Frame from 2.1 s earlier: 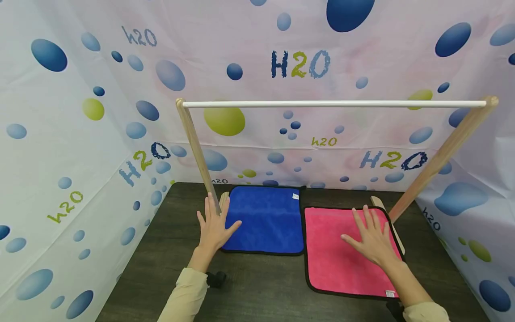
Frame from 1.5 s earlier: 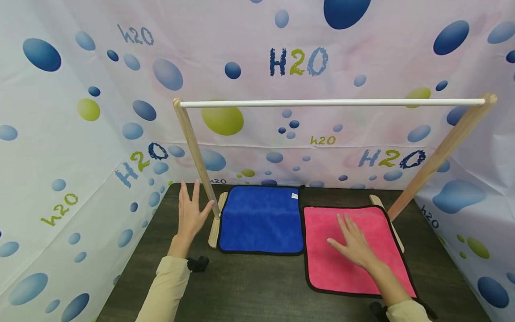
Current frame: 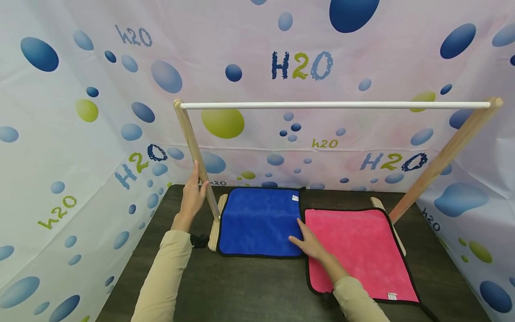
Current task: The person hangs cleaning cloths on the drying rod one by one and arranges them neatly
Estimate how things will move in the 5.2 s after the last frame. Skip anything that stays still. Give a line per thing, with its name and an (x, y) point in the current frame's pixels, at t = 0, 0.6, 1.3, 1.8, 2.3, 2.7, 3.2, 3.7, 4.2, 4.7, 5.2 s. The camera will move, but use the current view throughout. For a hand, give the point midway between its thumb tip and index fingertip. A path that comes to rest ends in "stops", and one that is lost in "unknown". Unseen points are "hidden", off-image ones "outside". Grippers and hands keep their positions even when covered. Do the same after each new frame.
blue cleaning cloth: (262, 222) (262, 222) (263, 223) (262, 223) (262, 224) (261, 222) (257, 222) (262, 220) (279, 206) (277, 186) (280, 170)
right hand: (294, 229) (297, 232) (294, 235) (295, 234) (295, 232) (292, 221) (287, 208) (287, 189) (292, 171) (293, 146) (289, 123)

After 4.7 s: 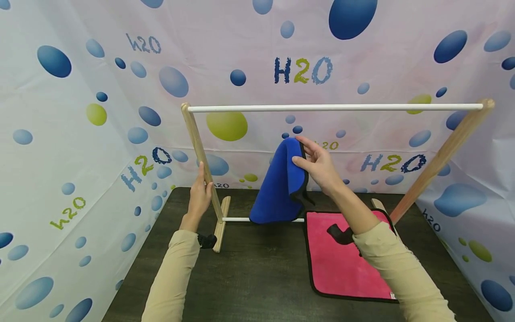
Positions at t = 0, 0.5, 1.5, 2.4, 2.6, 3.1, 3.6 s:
blue cleaning cloth: (280, 185) (283, 170) (279, 122) (283, 124) (283, 124) stops
left hand: (206, 173) (206, 173) (206, 173) (209, 178) (230, 183) (275, 195) (253, 161)
right hand: (295, 147) (291, 124) (301, 51) (303, 59) stops

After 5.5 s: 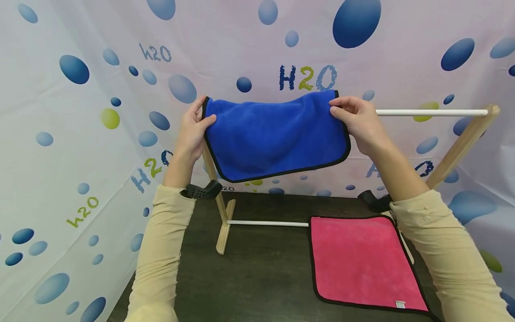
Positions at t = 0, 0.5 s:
left hand: (209, 104) (208, 116)
right hand: (329, 105) (331, 118)

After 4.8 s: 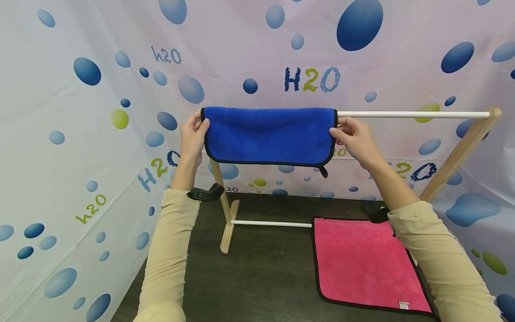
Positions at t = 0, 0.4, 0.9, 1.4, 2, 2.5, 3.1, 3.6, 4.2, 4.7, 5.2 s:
left hand: (207, 115) (210, 132) (209, 138) (211, 150) (210, 168) (215, 177) (216, 175) stops
right hand: (330, 126) (331, 129) (332, 131) (333, 141) (334, 161) (340, 177) (361, 199) (375, 221) (380, 242) (391, 256) (398, 262)

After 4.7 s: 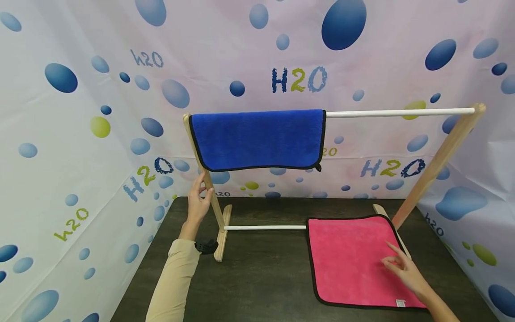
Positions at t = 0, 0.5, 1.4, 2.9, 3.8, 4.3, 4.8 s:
pink cleaning cloth: (360, 261) (360, 261) (360, 261) (358, 261) hidden hidden (381, 197)
right hand: (385, 254) (392, 260) (402, 269) (390, 255) unknown

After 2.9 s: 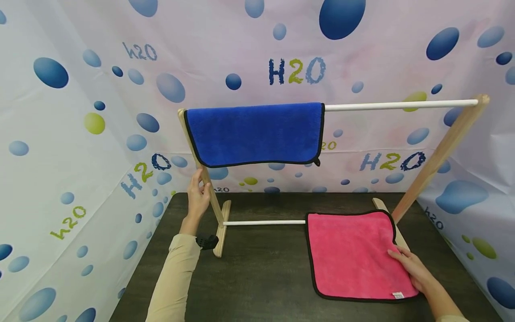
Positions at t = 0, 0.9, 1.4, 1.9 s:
pink cleaning cloth: (357, 256) hidden hidden (381, 190)

